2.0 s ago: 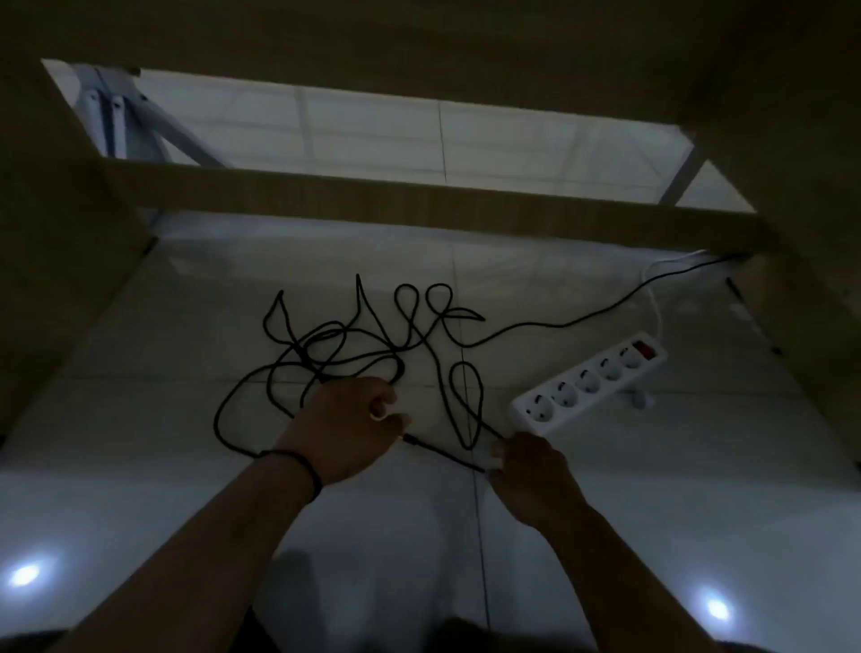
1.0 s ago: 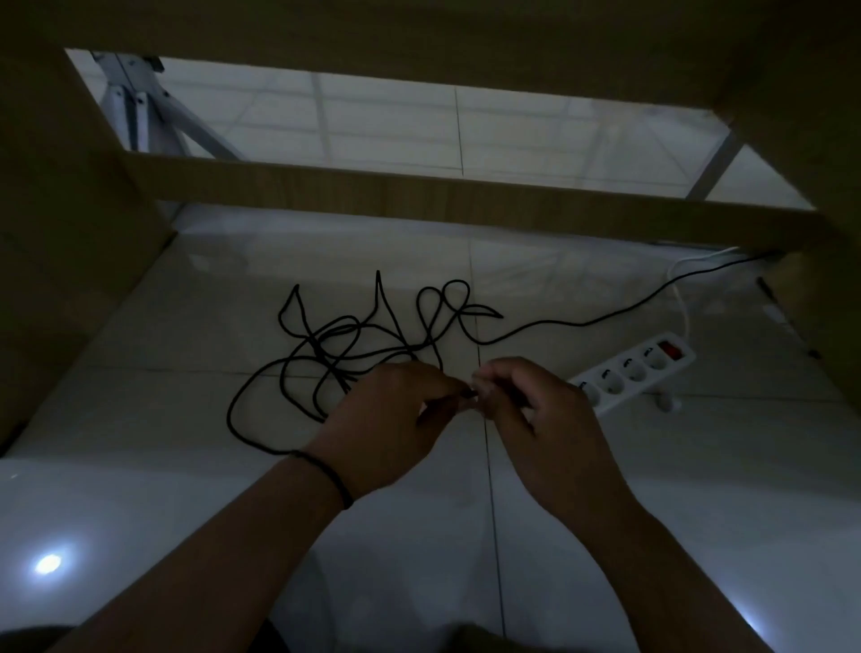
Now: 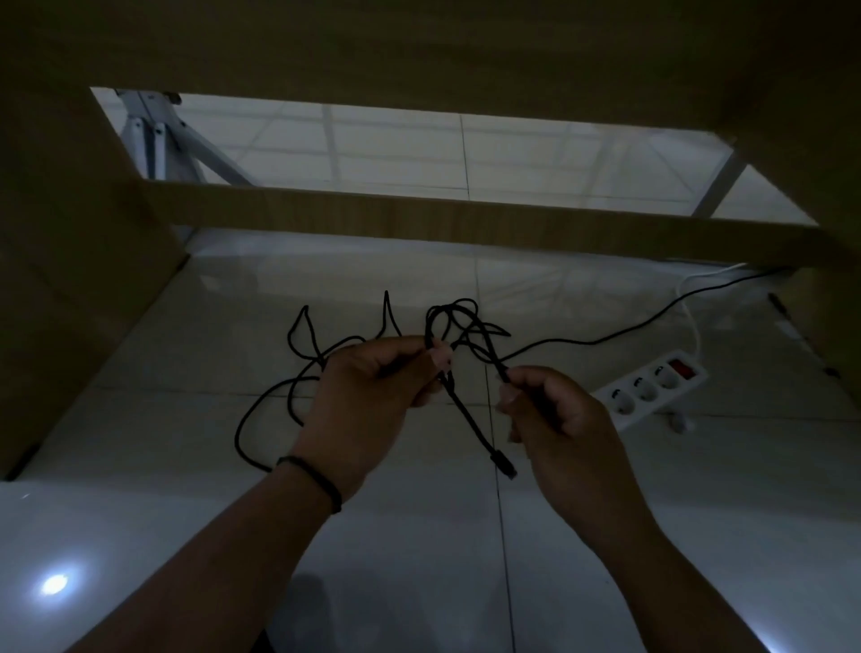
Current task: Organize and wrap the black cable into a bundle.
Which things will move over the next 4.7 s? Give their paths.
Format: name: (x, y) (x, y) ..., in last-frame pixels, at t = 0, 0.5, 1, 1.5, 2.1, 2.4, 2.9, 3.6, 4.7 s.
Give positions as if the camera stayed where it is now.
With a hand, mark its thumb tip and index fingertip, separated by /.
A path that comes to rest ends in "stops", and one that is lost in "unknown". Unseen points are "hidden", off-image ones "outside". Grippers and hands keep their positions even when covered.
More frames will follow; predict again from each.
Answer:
long black cable: (437, 337) (451, 338) (471, 335) (455, 370) (434, 366) (463, 401) (462, 376) (473, 361) (483, 388)
left hand: (439, 352)/(453, 346) (482, 357)/(462, 351) (488, 379)/(496, 366) (534, 432)/(547, 423) (479, 411)/(461, 426) (467, 394)/(485, 387) (433, 371)/(448, 368) (461, 392)/(480, 374) (501, 423)/(521, 416)
right hand: (501, 384)/(494, 376) (473, 406)/(453, 403) (486, 392)/(456, 405) (548, 363)/(522, 353) (503, 408)/(487, 367) (505, 418)/(484, 420) (534, 391)/(512, 404) (529, 373)/(505, 372) (520, 380)/(488, 381)

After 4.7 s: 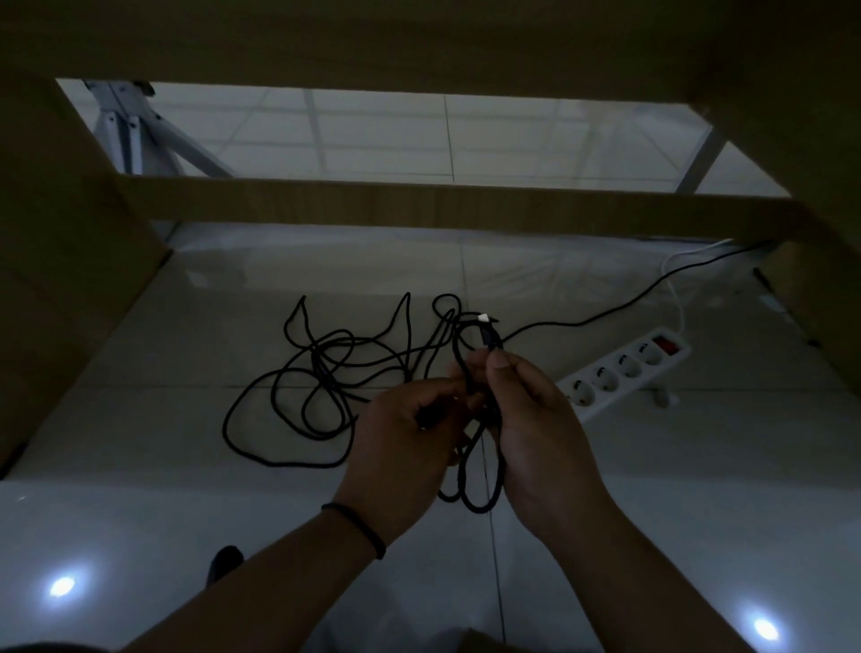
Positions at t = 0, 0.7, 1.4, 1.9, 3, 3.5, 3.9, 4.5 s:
long black cable: (457, 364) (468, 354) (442, 364) (470, 370) (455, 385) (460, 382) (450, 371) (436, 364)
left hand: (476, 397)/(495, 389) (483, 425)/(502, 410) (501, 404)/(492, 425) (480, 416)/(477, 417) (453, 394)/(467, 394) (480, 397)/(495, 397) (470, 389)/(484, 382) (464, 372)/(475, 380)
right hand: (493, 355)/(462, 357) (474, 360)/(445, 364) (578, 323)/(559, 347) (661, 301)/(644, 322) (593, 301)/(573, 320) (554, 320)/(535, 343) (483, 353)/(474, 383) (466, 381)/(470, 409)

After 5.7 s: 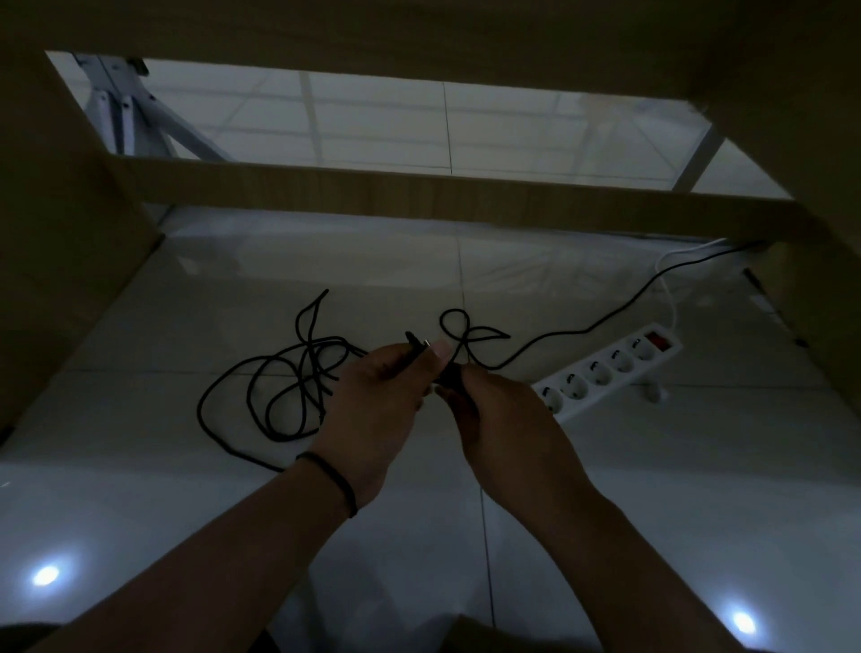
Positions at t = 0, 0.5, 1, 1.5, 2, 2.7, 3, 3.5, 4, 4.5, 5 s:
long black cable: (447, 373) (449, 346) (454, 325) (457, 347) (475, 355) (519, 392) (544, 400) (565, 404) (493, 401) (457, 379) (454, 381)
left hand: (447, 340)/(457, 364) (430, 344)/(443, 348) (389, 310)/(399, 319) (455, 375)/(466, 349) (481, 416)/(500, 380) (488, 417)/(508, 395) (497, 417)/(499, 432) (451, 415)/(461, 407) (448, 405)/(496, 339) (411, 402)/(414, 408) (442, 391)/(446, 418)
right hand: (442, 385)/(443, 391) (457, 362)/(484, 403) (557, 327)/(561, 364) (502, 338)/(482, 373) (491, 346)/(457, 352) (562, 330)/(538, 340) (608, 320)/(605, 336) (619, 301)/(605, 317) (452, 393)/(447, 399) (489, 380)/(499, 418) (460, 389)/(469, 345)

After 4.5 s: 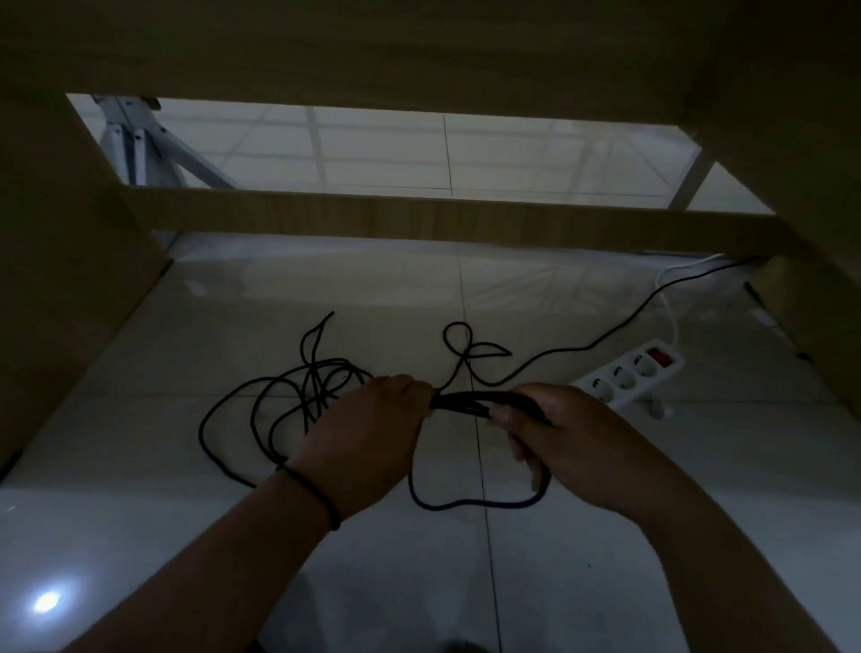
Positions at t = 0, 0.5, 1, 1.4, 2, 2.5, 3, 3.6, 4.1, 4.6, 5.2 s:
long black cable: (460, 401) (457, 403) (391, 369) (412, 389) (422, 401) (385, 392) (351, 390) (308, 385) (347, 393) (391, 399) (416, 390)
left hand: (415, 424)/(418, 430) (445, 413)/(450, 440) (386, 363)/(391, 378) (429, 359)/(450, 384) (434, 345)/(455, 374) (367, 330)/(389, 361) (326, 306)/(340, 334) (280, 284)/(288, 305) (359, 311)/(357, 346) (416, 351)/(434, 374) (461, 395)/(447, 428)
right hand: (492, 402)/(502, 440) (463, 411)/(471, 367) (511, 378)/(507, 407) (472, 369)/(466, 336) (434, 404)/(412, 389) (421, 427)/(415, 436) (407, 434)/(401, 456) (467, 409)/(473, 429) (461, 398)/(448, 411) (448, 394)/(438, 410) (462, 409)/(464, 395)

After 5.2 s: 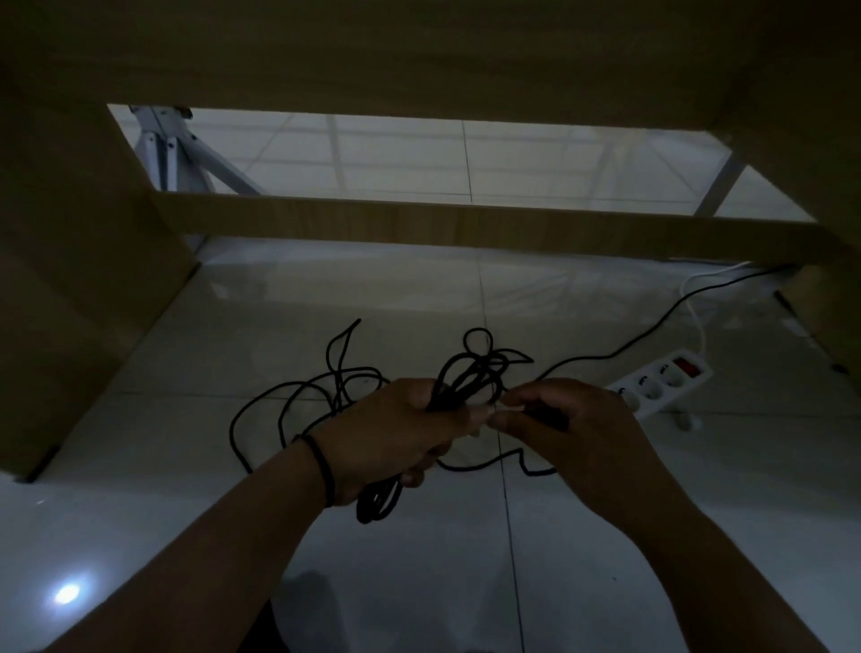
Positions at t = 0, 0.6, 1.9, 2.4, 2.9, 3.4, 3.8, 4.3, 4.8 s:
long black cable: (444, 397) (390, 381) (433, 400) (410, 395) (390, 413) (358, 398) (337, 398) (410, 413) (419, 392)
left hand: (489, 403)/(475, 435) (407, 341)/(397, 375) (433, 332)/(468, 386) (401, 334)/(420, 376) (374, 319)/(389, 362) (320, 305)/(333, 336) (347, 297)/(344, 337) (445, 360)/(453, 399) (461, 373)/(443, 412)
right hand: (490, 417)/(492, 403) (565, 377)/(589, 423) (452, 429)/(422, 399) (428, 431)/(436, 458) (396, 463)/(399, 411) (420, 451)/(415, 422) (472, 437)/(488, 465) (465, 420)/(470, 437) (482, 426)/(497, 444)

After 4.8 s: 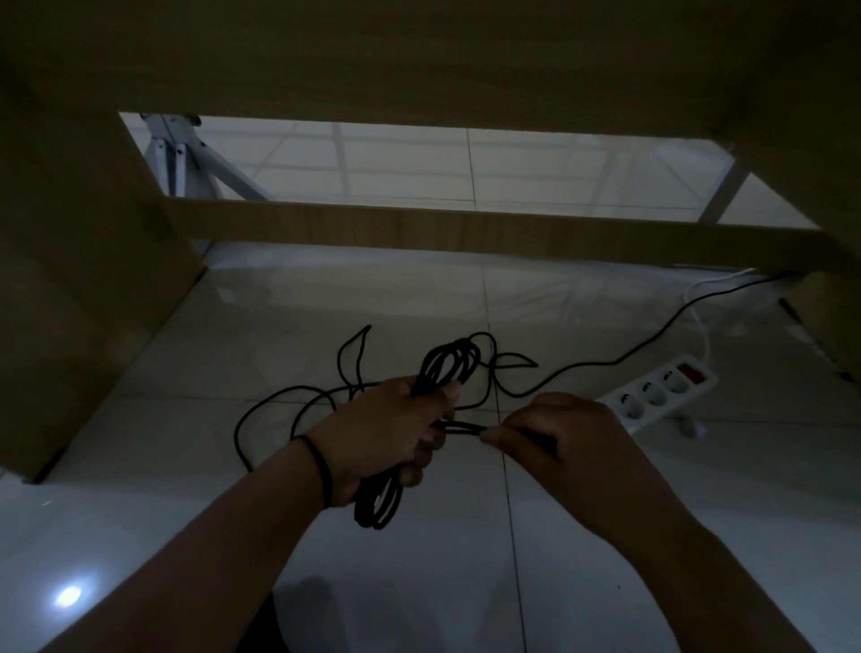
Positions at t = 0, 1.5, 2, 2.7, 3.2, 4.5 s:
long black cable: (424, 397) (457, 422) (534, 415) (470, 439) (466, 428) (543, 422)
left hand: (465, 378)/(447, 418) (470, 384)/(497, 408) (515, 452)/(514, 460) (448, 443)/(454, 444) (453, 429)/(443, 423) (517, 440)/(544, 443)
right hand: (486, 431)/(501, 450) (477, 413)/(457, 392) (493, 392)/(469, 397) (473, 493)/(476, 372) (471, 446)/(486, 442) (533, 368)/(510, 405)

